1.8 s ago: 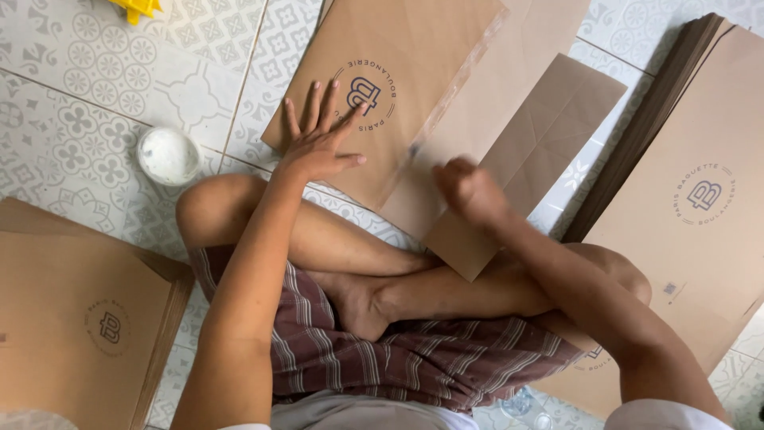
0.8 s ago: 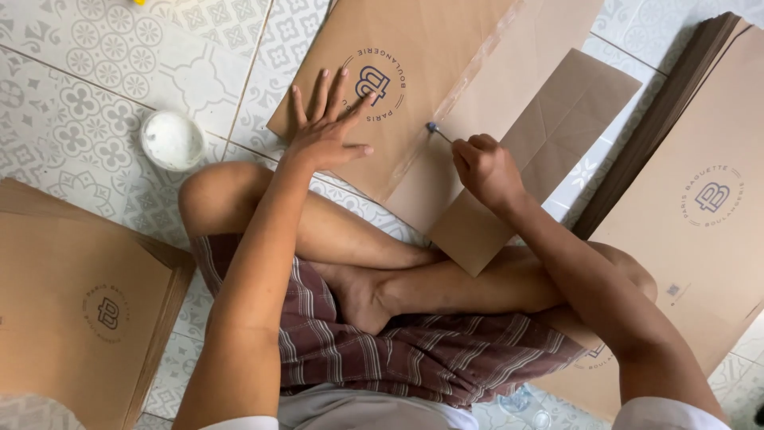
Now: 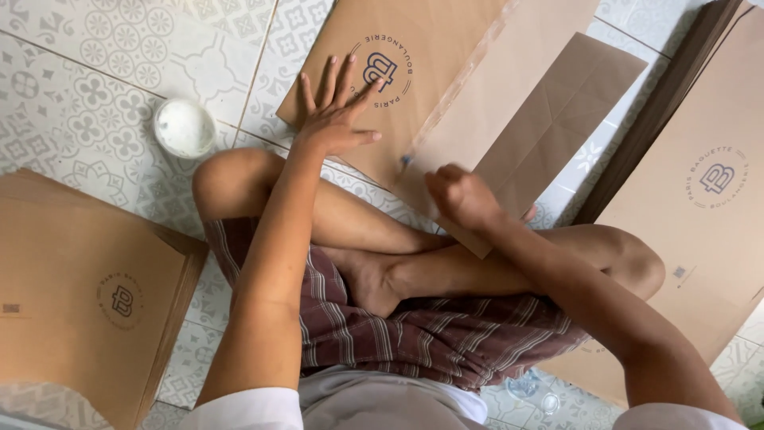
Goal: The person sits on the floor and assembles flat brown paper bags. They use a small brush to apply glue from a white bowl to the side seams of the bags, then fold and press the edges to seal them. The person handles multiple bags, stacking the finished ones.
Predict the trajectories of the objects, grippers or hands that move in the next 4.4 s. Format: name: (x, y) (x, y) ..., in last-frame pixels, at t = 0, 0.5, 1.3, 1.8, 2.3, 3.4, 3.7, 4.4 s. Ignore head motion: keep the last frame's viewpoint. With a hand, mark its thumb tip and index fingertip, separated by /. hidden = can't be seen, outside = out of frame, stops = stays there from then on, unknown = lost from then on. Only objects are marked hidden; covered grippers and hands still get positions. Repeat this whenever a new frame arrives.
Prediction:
small blue-tipped glue brush: (420, 170) (417, 177) (413, 192) (416, 187) (407, 202) (411, 189) (417, 184) (494, 38)
brown paper bag with logo: (454, 96) (453, 95) (444, 101) (441, 100) (440, 99) (438, 100) (438, 98) (437, 92)
left hand: (378, 136)/(382, 76) (379, 141)/(380, 80) (375, 147)/(367, 88) stops
right hand: (439, 184)/(440, 193) (428, 181)/(444, 194) (419, 201)/(428, 206) (424, 196)/(424, 196) (410, 207)/(417, 211) (420, 196)/(421, 201) (427, 191)/(430, 197) (508, 48)/(503, 54)

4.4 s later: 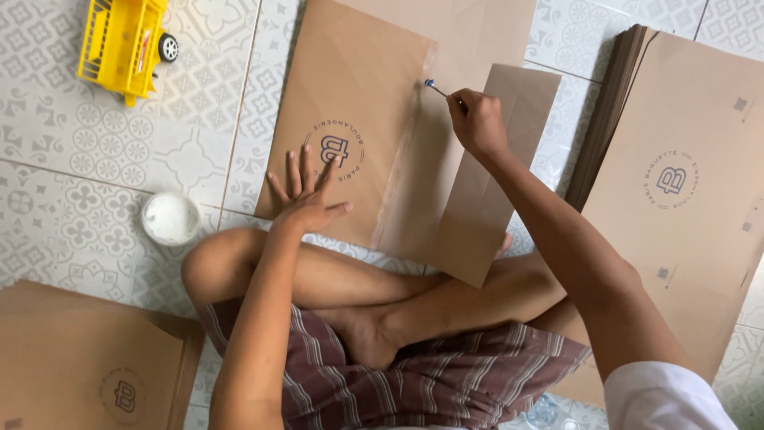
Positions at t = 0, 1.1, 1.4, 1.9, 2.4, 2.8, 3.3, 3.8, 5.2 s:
small blue-tipped glue brush: (443, 93) (222, 173) (194, 209) stops
brown paper bag with logo: (400, 149) (399, 122) (392, 123) (387, 130) (393, 122) (393, 116) (403, 93) (391, 98) (398, 96)
left hand: (351, 202)/(336, 156) (350, 185)/(341, 180) (356, 173)/(325, 140) (312, 148)/(317, 112) (331, 166)/(331, 141) (340, 237)/(350, 188) (311, 176)/(317, 166) (292, 171)/(294, 172) (309, 182)/(284, 151)
right hand: (456, 101)/(453, 106) (221, 170)/(223, 169) (188, 211)/(193, 193) (520, 139)/(498, 133) (533, 138)/(546, 130) (523, 141)/(536, 131) (532, 157)/(518, 149) (494, 186)/(501, 169) (399, 230)/(371, 192)

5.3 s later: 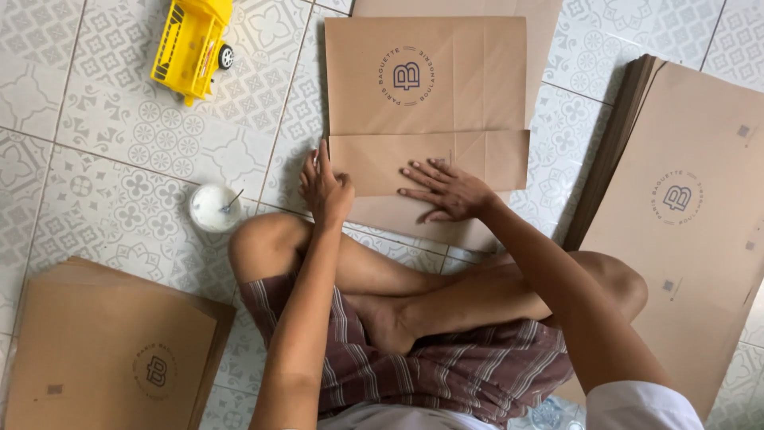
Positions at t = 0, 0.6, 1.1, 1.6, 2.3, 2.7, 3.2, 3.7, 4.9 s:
left hand: (341, 176)/(322, 144) (344, 156)/(330, 144) (336, 149)/(330, 141) (332, 147)/(327, 138) (331, 148)/(325, 140) stops
right hand: (422, 226)/(398, 191) (422, 223)/(402, 186) (484, 143)/(506, 122) (513, 139)/(523, 137) (516, 129)/(526, 125) (515, 130)/(520, 132) (434, 141)/(439, 118) (342, 175)/(343, 155) (416, 175)/(411, 144)

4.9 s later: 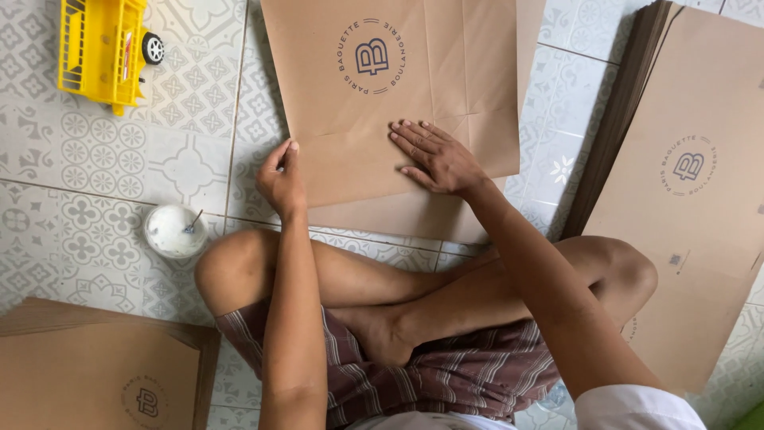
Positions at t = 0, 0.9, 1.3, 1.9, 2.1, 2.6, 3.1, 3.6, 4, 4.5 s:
brown paper bag with logo: (396, 93) (394, 90) (397, 91) (399, 92) (399, 92) (400, 91) (401, 93) (397, 92) (421, 82) (423, 123)
left hand: (294, 145)/(288, 139) (292, 141)/(288, 135) (293, 145)/(284, 137) (296, 142)/(288, 137) (296, 141)/(288, 137) (299, 143)/(292, 138) (297, 143)/(290, 138) (294, 143)/(289, 137) (304, 153)/(306, 160) (372, 189)/(320, 141)
right hand: (398, 169)/(389, 133) (506, 117)/(523, 104) (504, 115)/(513, 110) (509, 114)/(514, 113) (510, 115)/(514, 112) (431, 123)/(437, 115) (352, 167)/(354, 130) (465, 138)/(479, 102) (457, 164)/(486, 121) (409, 237)/(414, 192)

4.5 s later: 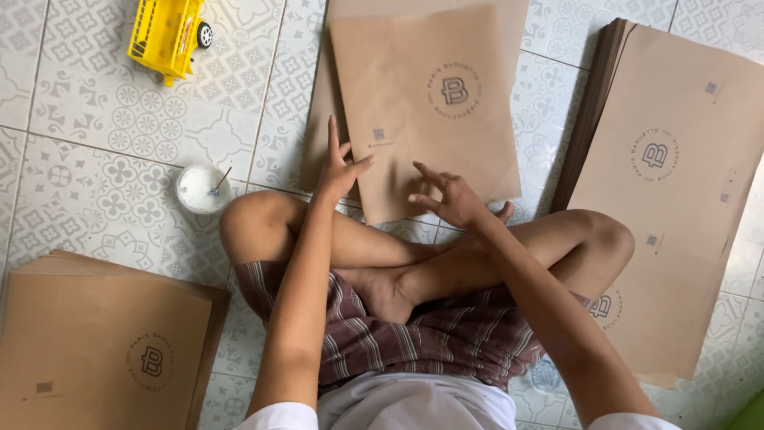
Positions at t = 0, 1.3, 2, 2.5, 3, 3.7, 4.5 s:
brown paper bag with logo: (425, 113) (320, 165) (207, 225) (203, 210) (107, 354) stops
creased brown paper bag sheet: (511, 36) (511, 36) (511, 36) (511, 36) (511, 36) (511, 36) (446, 49)
left hand: (380, 157)/(337, 115) (149, 198)/(158, 139) (190, 240)/(141, 222) (183, 224)/(131, 211) (136, 287)/(132, 282) (338, 158)/(314, 146) (319, 156)/(315, 151)
right hand: (411, 201)/(416, 163) (413, 230)/(418, 199) (295, 229)/(319, 195) (292, 218)/(292, 181) (226, 264)/(216, 250) (488, 187)/(510, 180) (498, 176)/(510, 159)

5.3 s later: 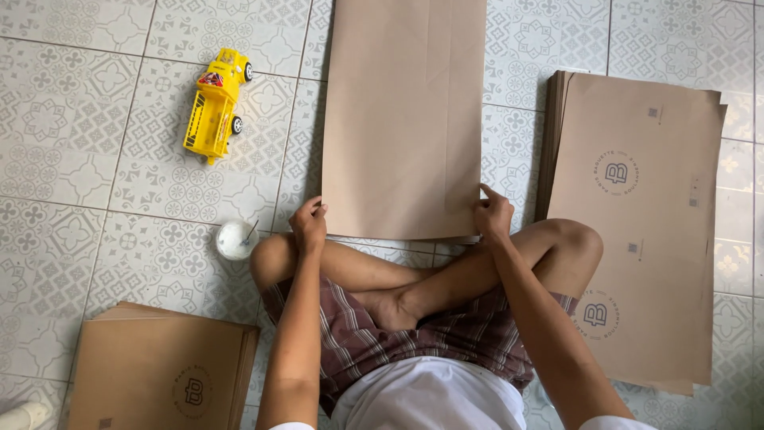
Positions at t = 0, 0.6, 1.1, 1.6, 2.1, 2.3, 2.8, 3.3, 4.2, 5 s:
creased brown paper bag sheet: (406, 105) (390, 127) (405, 213) (395, 196) (388, 163) (380, 145) (346, 243) (388, 277) (355, 240) (366, 237)
left hand: (324, 203)/(321, 198) (315, 208)/(309, 194) (294, 335)/(298, 321) (330, 193)/(316, 185) (324, 160)/(312, 150) (317, 153)/(303, 141) (293, 174)/(297, 176) (286, 179)/(298, 180) (383, 209)/(385, 182) (383, 184)/(384, 183)
right hand: (480, 203)/(479, 183) (483, 197)/(494, 175) (526, 294)/(523, 318) (473, 184)/(493, 178) (461, 156)/(475, 146) (472, 144)/(476, 133) (523, 157)/(521, 157) (490, 227)/(483, 180) (493, 209)/(482, 185) (424, 184)/(416, 180)

